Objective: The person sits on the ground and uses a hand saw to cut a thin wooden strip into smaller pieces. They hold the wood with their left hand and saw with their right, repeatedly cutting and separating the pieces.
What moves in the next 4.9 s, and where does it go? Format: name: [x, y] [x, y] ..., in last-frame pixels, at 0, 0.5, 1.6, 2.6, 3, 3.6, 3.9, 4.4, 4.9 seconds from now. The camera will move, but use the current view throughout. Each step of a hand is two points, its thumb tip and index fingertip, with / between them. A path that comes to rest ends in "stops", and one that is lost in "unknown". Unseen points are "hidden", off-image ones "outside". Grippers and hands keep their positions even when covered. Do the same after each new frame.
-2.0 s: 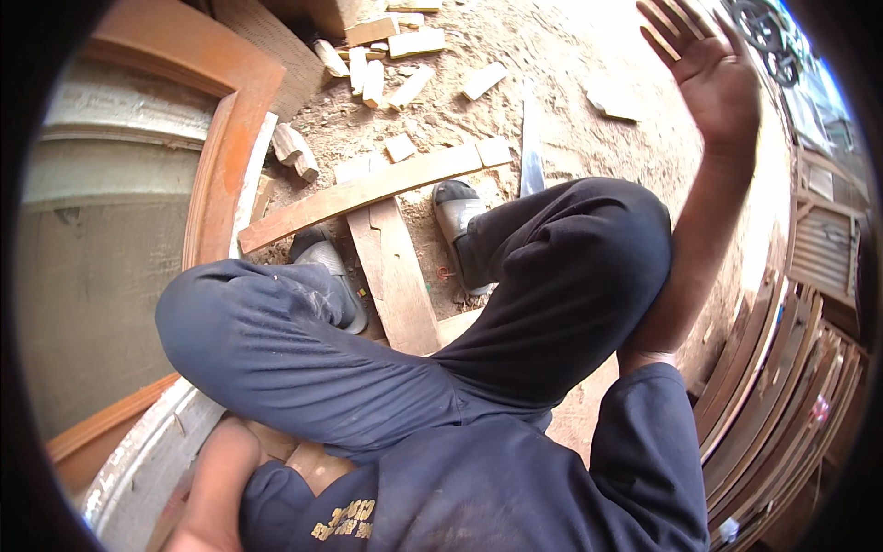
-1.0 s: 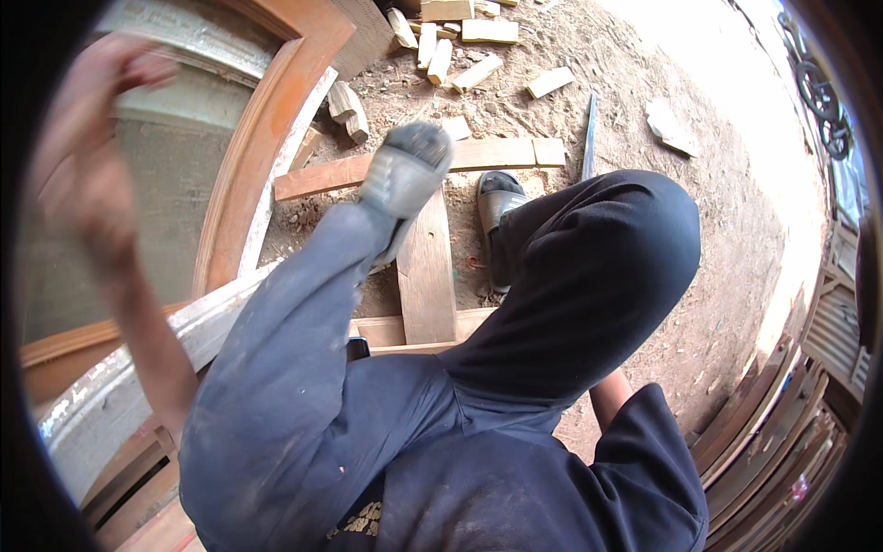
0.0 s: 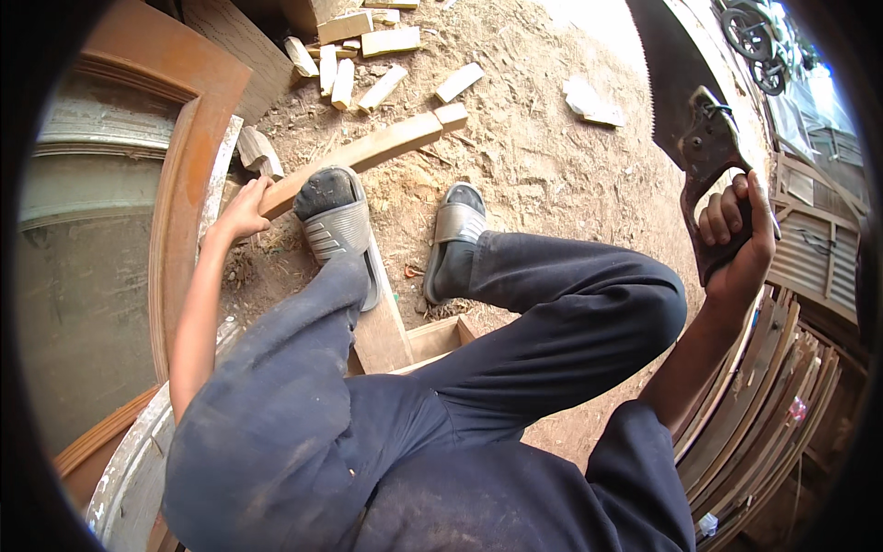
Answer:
hand saw: [686, 97] [620, 136] [427, 118] [483, 198] [290, 232] [484, 286] [607, 320] [647, 344] [568, 322]
long notched wooden strip: [356, 156] [359, 138] [346, 146] [344, 176] [364, 178] [316, 187] stops
left hand: [267, 226]/[273, 185] [298, 217]/[275, 195] [277, 229]/[263, 195] [271, 247]/[271, 206] [292, 214]/[306, 171] [290, 215]/[294, 178] stops
right hand: [750, 177]/[738, 189] [691, 224]/[673, 243] [493, 220]/[495, 240] [479, 298]/[483, 307] [518, 305]/[519, 323] [492, 310]/[495, 326] [509, 311]/[511, 327] [524, 327]/[526, 342] [525, 324]/[525, 342]

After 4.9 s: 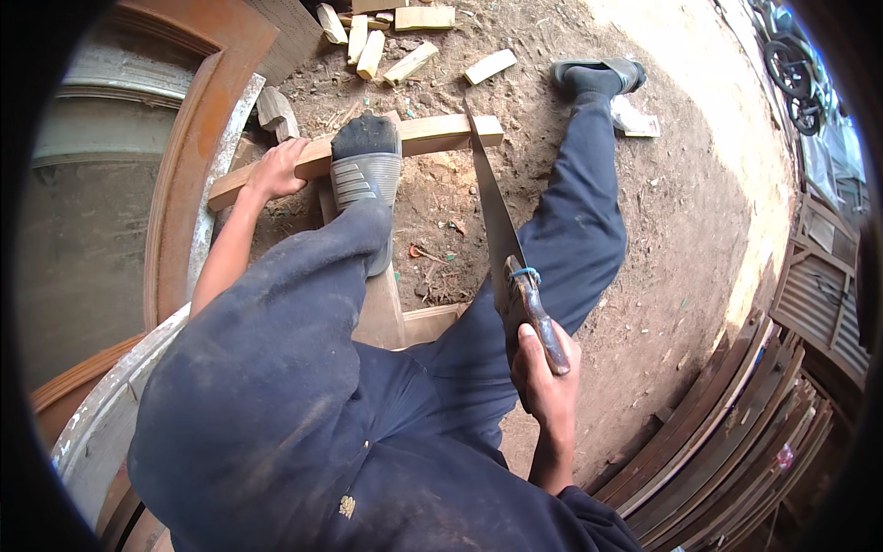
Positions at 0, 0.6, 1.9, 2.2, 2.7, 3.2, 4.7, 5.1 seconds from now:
hand saw: [502, 237] [505, 210] [624, 227] [733, 221] [699, 224] [717, 239] [698, 264] [672, 269]
long notched wooden strip: [328, 152] [333, 154] [319, 39] [322, 58] [331, 115] [357, 30] [428, 137] [439, 145]
left hand: [299, 178]/[306, 140] [306, 179]/[311, 144] [249, 77]/[260, 27] [239, 93]/[245, 57] [264, 132]/[275, 89] [266, 66]/[282, 14] [366, 143]/[388, 111] [378, 139]/[406, 115]
right hand: [522, 321]/[520, 341] [529, 289]/[526, 308] [648, 381]/[636, 379] [736, 356]/[709, 371] [722, 328]/[695, 359] [715, 340]/[694, 353] [699, 346]/[688, 352] [674, 350]/[661, 362]

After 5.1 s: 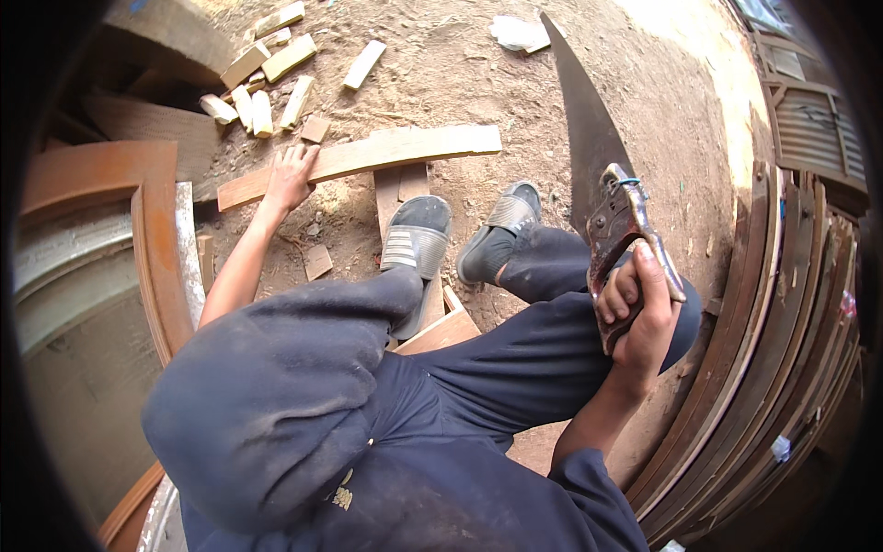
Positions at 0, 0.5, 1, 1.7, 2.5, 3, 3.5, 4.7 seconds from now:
hand saw: [599, 159] [567, 171] [561, 181] [497, 204] [489, 190] [488, 187] [494, 187] [480, 178]
long notched wooden strip: [359, 156] [365, 161] [365, 155] [370, 146] [368, 149] [368, 153] [366, 155] [346, 136]
wide wooden plank: [397, 193] [397, 193] [397, 193] [397, 193] [397, 193] [397, 193] [397, 193] [379, 198]
left hand: [305, 179]/[315, 147] [298, 186]/[311, 151] [292, 171]/[310, 140] [350, 128]/[338, 142] [369, 131]/[343, 147] [364, 131]/[339, 149] [348, 170]/[345, 134] [372, 161]/[382, 165]
right hand: [645, 247]/[637, 267] [611, 253]/[606, 267] [587, 261]/[584, 277] [510, 281]/[511, 297] [497, 261]/[496, 277] [494, 257]/[494, 273] [508, 240]/[509, 256] [486, 235]/[491, 256]

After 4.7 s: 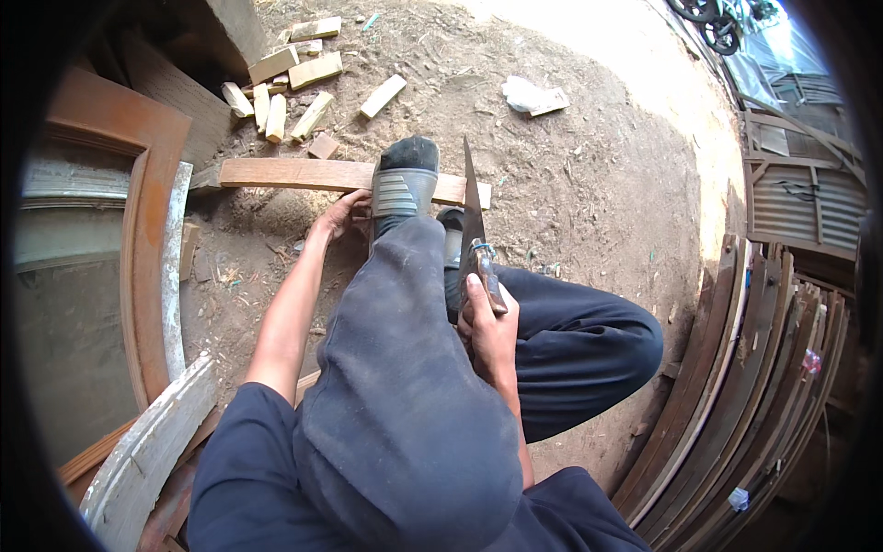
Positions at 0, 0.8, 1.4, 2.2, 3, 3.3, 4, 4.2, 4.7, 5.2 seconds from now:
hand saw: [475, 224] [490, 200] [487, 206] [530, 226] [524, 224] [491, 209] [468, 182] [485, 186] [447, 209] [412, 230]
long notched wooden strip: [356, 177] [356, 177] [356, 177] [356, 177] [356, 177] [356, 177] [331, 133] [305, 141] [302, 205] [305, 217]
wide wooden plank: [370, 228] [368, 223] [362, 226] [375, 212] [350, 226] stops
left hand: [367, 191]/[374, 197] [378, 171]/[370, 166] [404, 219]/[389, 208] [477, 176]/[467, 171] [373, 217]/[368, 215] [282, 191]/[291, 163] [309, 155]/[323, 130] [289, 174]/[291, 149] [269, 233]/[277, 195] [291, 241]/[301, 197]
right hand: [472, 277]/[474, 296] [494, 243]/[490, 271] [503, 254]/[499, 279] [533, 268]/[526, 280] [531, 268]/[523, 285] [498, 262]/[494, 280] [476, 265]/[471, 281] [491, 267]/[487, 286] [458, 289]/[460, 302] [418, 303]/[423, 317]

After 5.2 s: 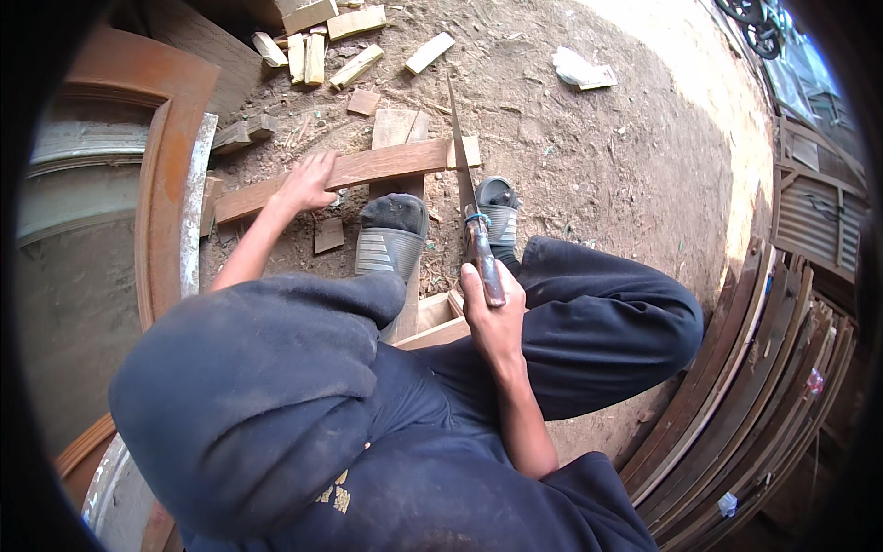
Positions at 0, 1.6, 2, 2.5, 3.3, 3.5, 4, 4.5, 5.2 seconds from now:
hand saw: [466, 190] [477, 237] [465, 184] [477, 206] [495, 198] [502, 196] [502, 204] [510, 199] [548, 195]
long notched wooden strip: [352, 168] [370, 185] [359, 138] [364, 143] [430, 131] [435, 127] [433, 130] [362, 124] [354, 138]
left hand: [323, 195]/[335, 150] [354, 199]/[360, 173] [342, 149]/[351, 121] [341, 160]/[357, 124] [348, 164]/[349, 126] [357, 177]/[360, 139] [354, 174]/[359, 140] [353, 167]/[361, 136] [344, 151]/[353, 129]
right hand: [467, 267]/[470, 283] [474, 326]/[484, 339] [459, 259]/[465, 271] [478, 289]/[484, 306] [491, 276]/[491, 293] [497, 272]/[497, 287] [501, 280]/[501, 298] [521, 276]/[519, 289] [551, 282]/[547, 295]

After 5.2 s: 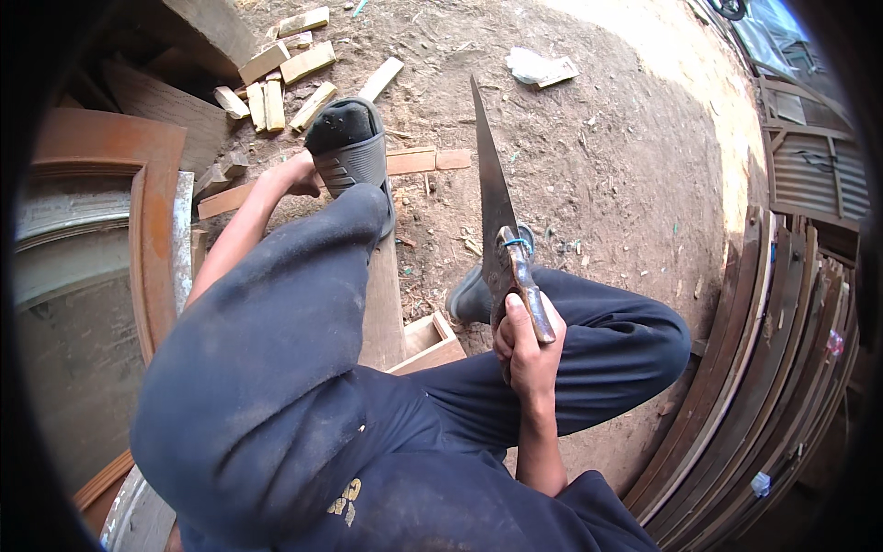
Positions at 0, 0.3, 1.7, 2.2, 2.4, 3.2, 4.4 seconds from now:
hand saw: [497, 207] [475, 200] [433, 216] [432, 216] [441, 215] [446, 218] [487, 205]
long notched wooden strip: [317, 178] [321, 172] [333, 166] [333, 162] [333, 161] [311, 172] [309, 169]
left hand: [317, 190]/[323, 168] [314, 191]/[313, 170] [331, 183]/[330, 148] [333, 180]/[330, 148] [332, 178]/[331, 145] [313, 167]/[301, 161] [282, 191]/[291, 146]
right hand: [511, 297]/[510, 311] [483, 292]/[485, 308] [451, 296]/[459, 309] [455, 303]/[462, 320] [465, 302]/[469, 315] [473, 319]/[480, 335] [508, 304]/[510, 318]

